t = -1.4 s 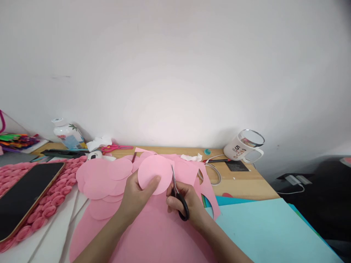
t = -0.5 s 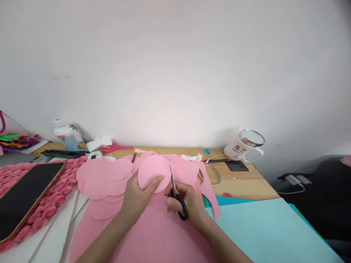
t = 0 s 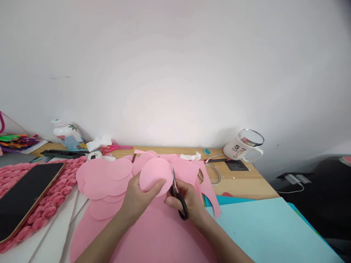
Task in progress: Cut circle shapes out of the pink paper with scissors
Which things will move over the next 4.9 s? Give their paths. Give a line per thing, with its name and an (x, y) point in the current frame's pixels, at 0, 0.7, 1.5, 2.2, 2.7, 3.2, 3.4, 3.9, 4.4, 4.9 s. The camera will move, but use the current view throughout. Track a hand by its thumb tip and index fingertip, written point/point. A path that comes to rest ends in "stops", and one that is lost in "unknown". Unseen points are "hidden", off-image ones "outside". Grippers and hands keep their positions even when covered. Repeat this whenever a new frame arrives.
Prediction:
black-handled scissors: (177, 193) (177, 192) (177, 193) (177, 193) (177, 193) (178, 189) (179, 189) (192, 182) (197, 178) (167, 199)
pink paper circle: (156, 176) (156, 175) (154, 173) (157, 176) (157, 174) (155, 170) (153, 167) (114, 166) (123, 164) (123, 164)
pink paper sheet with round holes: (195, 178) (195, 178) (195, 178) (195, 178) (195, 178) (195, 178) (195, 178) (170, 179) (169, 182) (155, 161)
left hand: (164, 178)/(158, 176) (162, 178)/(157, 172) (158, 173)/(152, 165) (160, 176)/(150, 154) (158, 174)/(148, 154) (152, 168)/(149, 156) (145, 165)/(150, 168) (123, 161)/(128, 162) (156, 202)/(155, 196) (141, 161)/(144, 157)
right hand: (164, 203)/(173, 200) (165, 200)/(169, 198) (165, 202)/(170, 203) (164, 200)/(171, 200) (167, 202)/(169, 199) (170, 196)/(172, 199) (169, 193)/(171, 193) (181, 178)/(184, 174) (188, 173)/(189, 178) (156, 210)/(158, 203)

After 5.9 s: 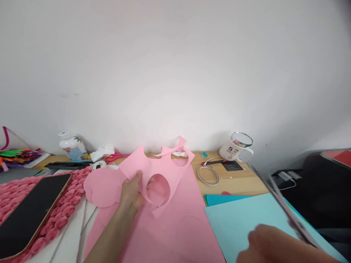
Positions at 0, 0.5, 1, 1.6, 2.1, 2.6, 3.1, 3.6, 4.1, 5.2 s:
black-handled scissors: hidden hidden (197, 204) (172, 191) (177, 190) (179, 189) (179, 185) (181, 186) stops
pink paper sheet with round holes: (163, 169) (164, 170) (164, 166) (165, 166) (167, 167) (168, 167) (170, 166) (194, 169) stops
pink paper piece with traced circle: hidden hidden hidden hidden hidden hidden hidden (150, 165) (158, 167) (161, 169)
left hand: (143, 172)/(144, 173) (146, 172)/(148, 173) (152, 170)/(152, 173) (161, 174)/(161, 177) (168, 178)/(167, 176) (171, 180)/(170, 180) (171, 182)/(170, 187) (163, 174)/(164, 178) (167, 179)/(160, 191) (170, 182)/(165, 191)

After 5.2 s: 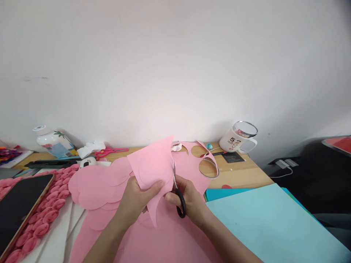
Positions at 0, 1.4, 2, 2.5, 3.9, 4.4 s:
right hand: (163, 198)/(167, 192) (163, 193)/(168, 195) stops

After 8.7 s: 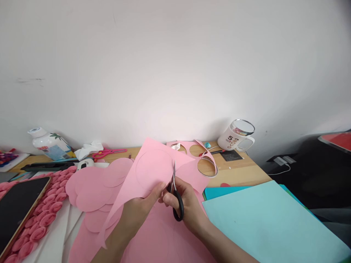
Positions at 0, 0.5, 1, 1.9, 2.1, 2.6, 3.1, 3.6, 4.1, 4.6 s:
right hand: (161, 197)/(167, 193) (161, 196)/(167, 196) (160, 199)/(172, 193) (160, 197)/(165, 193) (161, 196)/(165, 193) (158, 198)/(164, 192) (158, 198)/(174, 189) (159, 194)/(172, 188) (159, 197)/(166, 183) (157, 200)/(173, 202)

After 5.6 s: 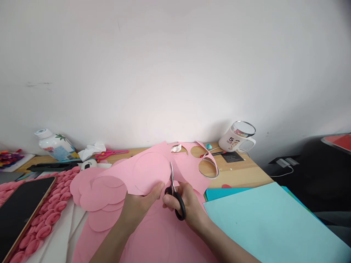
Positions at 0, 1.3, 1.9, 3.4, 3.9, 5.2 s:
left hand: (162, 182)/(159, 192) (162, 182)/(159, 179) (160, 184)/(156, 194) (162, 183)/(161, 183) (161, 184)/(157, 187) (162, 182)/(159, 173)
right hand: (159, 200)/(166, 201) (158, 205)/(164, 185) (158, 204)/(164, 186) (161, 203)/(165, 194) (160, 202)/(164, 192) (159, 205)/(167, 197)

